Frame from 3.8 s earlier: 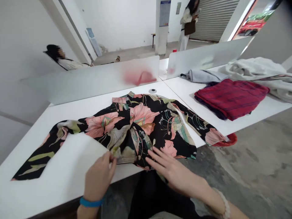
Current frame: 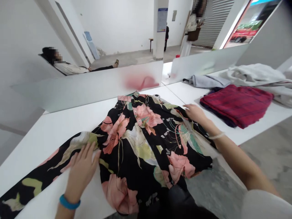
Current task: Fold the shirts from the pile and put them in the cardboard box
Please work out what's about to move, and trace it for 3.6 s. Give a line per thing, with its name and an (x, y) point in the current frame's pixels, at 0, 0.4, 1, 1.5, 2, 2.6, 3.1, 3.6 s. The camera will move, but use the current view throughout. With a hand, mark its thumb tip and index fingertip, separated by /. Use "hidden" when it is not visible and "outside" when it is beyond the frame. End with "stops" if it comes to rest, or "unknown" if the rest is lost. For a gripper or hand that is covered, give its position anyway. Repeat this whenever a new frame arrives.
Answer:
black floral shirt: (144, 141) (145, 139) (141, 140) (137, 145) (136, 145) (139, 142) (144, 139) (146, 138)
left hand: (96, 158)/(100, 151) (90, 142)/(91, 139) (147, 153)/(147, 137) (143, 159)/(144, 142) (142, 158)/(144, 141) (138, 155)/(139, 140) (47, 159)/(33, 159) (24, 167)/(27, 160)

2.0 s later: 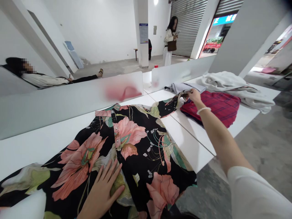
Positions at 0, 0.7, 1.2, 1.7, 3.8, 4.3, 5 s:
left hand: (121, 186)/(122, 165) (114, 185)/(115, 165) outside outside unknown

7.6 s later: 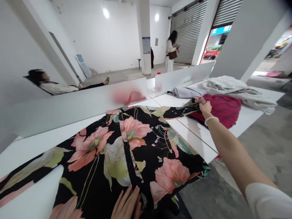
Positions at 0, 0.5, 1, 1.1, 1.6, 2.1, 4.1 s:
left hand: (136, 203)/(140, 188) (138, 207)/(144, 194) (142, 206)/(144, 195) (140, 207)/(143, 195) (136, 209)/(143, 196) (111, 215)/(113, 196) (117, 139)/(121, 138)
right hand: (199, 103)/(203, 102) (127, 96)/(128, 94) (118, 128)/(116, 123) (136, 117)/(135, 114) (155, 110)/(155, 112) (146, 116)/(147, 113) (127, 121)/(123, 117)

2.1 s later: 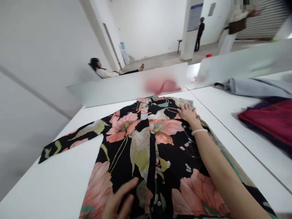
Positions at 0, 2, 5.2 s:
left hand: (130, 193)/(133, 179) (144, 127)/(147, 126) unknown
right hand: (178, 111)/(179, 107) (155, 112)/(152, 107) unknown

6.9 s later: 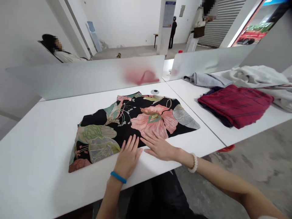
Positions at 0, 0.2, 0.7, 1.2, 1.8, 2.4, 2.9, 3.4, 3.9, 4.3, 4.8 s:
black floral shirt: (132, 125) (132, 125) (131, 124) (142, 149) (148, 147) (150, 148) (141, 146) (123, 150) (121, 151) (120, 154) (117, 157)
left hand: (141, 151)/(139, 138) (98, 162)/(98, 150) (80, 160)/(69, 157) unknown
right hand: (146, 151)/(140, 139) (180, 131)/(177, 122) (193, 125)/(197, 131) (235, 157)/(233, 160) (214, 156)/(214, 158) (223, 155)/(219, 148) (200, 123)/(193, 116) (70, 216)/(75, 184) (145, 173)/(140, 160) (155, 173)/(154, 154) (148, 193)/(149, 170)

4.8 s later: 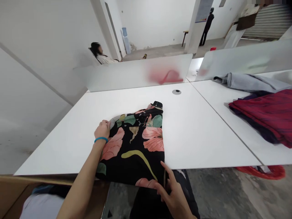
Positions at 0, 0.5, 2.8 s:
black floral shirt: (134, 145) (135, 148) outside
left hand: (109, 122)/(108, 122) (123, 124)/(115, 124) outside
right hand: (158, 180)/(161, 162) (159, 177)/(163, 165) (58, 213)/(56, 209)

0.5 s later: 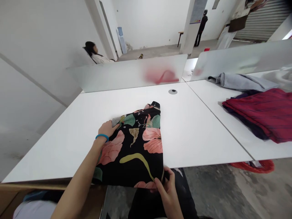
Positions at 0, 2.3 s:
black floral shirt: (132, 148) outside
left hand: (120, 124)/(112, 124) outside
right hand: (157, 176)/(160, 164) (53, 218)/(51, 214)

